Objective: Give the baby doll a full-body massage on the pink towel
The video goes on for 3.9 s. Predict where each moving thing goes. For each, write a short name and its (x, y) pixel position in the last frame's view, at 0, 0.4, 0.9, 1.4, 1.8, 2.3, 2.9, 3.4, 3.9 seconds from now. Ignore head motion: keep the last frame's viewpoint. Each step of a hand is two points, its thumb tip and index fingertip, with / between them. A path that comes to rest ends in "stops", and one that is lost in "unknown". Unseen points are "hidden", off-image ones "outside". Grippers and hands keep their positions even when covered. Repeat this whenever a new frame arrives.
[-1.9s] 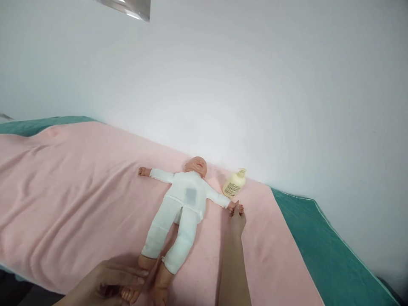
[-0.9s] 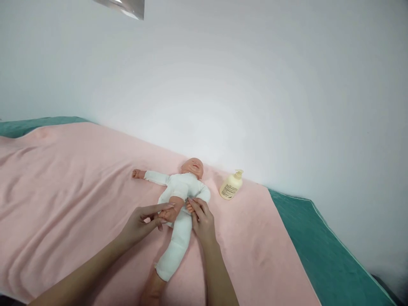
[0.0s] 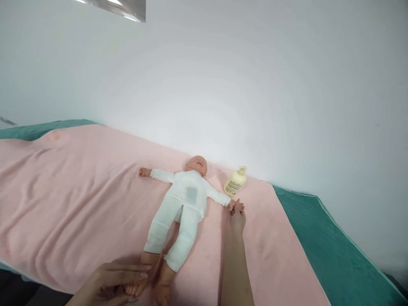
left hand: (133, 293)/(149, 273) (135, 271)/(148, 254) (171, 194)/(174, 186) (153, 251)/(165, 232) (139, 298)/(154, 284) unknown
right hand: (238, 198)/(235, 203) (235, 196)/(237, 194) (200, 205)/(195, 194) (224, 196)/(228, 191) (238, 198)/(237, 201) (234, 196)/(235, 196) (200, 203)/(193, 193) (223, 196)/(228, 191) (237, 197)/(237, 202)

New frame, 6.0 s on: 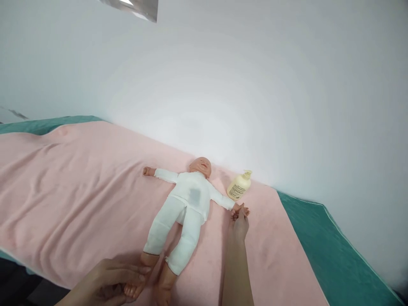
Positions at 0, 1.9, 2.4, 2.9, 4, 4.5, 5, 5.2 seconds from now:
left hand: (130, 293)/(145, 274) (135, 292)/(146, 276) (153, 230)/(159, 217) (171, 209)/(174, 199) (122, 217)/(131, 211) unknown
right hand: (242, 203)/(239, 206) (241, 203)/(240, 207) (214, 203)/(217, 193) (208, 204)/(206, 195) (226, 241)/(233, 232) (164, 293)/(175, 278) (168, 297)/(180, 277) (179, 296)/(188, 275)

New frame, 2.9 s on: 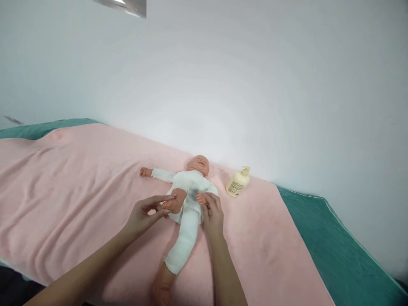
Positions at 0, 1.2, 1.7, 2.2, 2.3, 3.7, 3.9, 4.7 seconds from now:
left hand: (169, 209)/(172, 199) (119, 219)/(128, 212) unknown
right hand: (206, 202)/(204, 193) (225, 239)/(233, 230) (164, 294)/(175, 278) (168, 298)/(180, 277) (179, 296)/(186, 275) outside/(187, 279) (176, 301)/(188, 278) (208, 222)/(214, 207)

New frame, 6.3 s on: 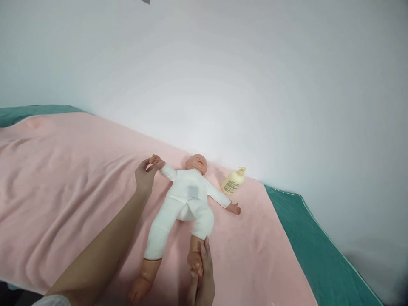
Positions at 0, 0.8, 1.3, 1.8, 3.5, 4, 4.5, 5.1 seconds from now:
left hand: (160, 163)/(155, 159) (176, 173)/(175, 166) unknown

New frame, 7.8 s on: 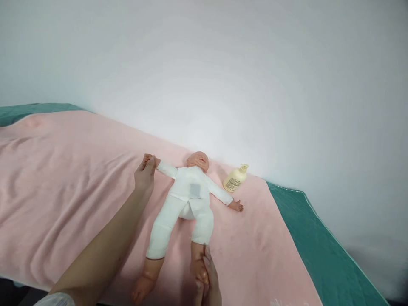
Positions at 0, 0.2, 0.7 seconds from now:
left hand: (153, 157)/(153, 158) (180, 173)/(177, 165) (189, 193)/(194, 188)
right hand: (193, 271)/(198, 250) (210, 245)/(213, 226) (207, 221)/(210, 205)

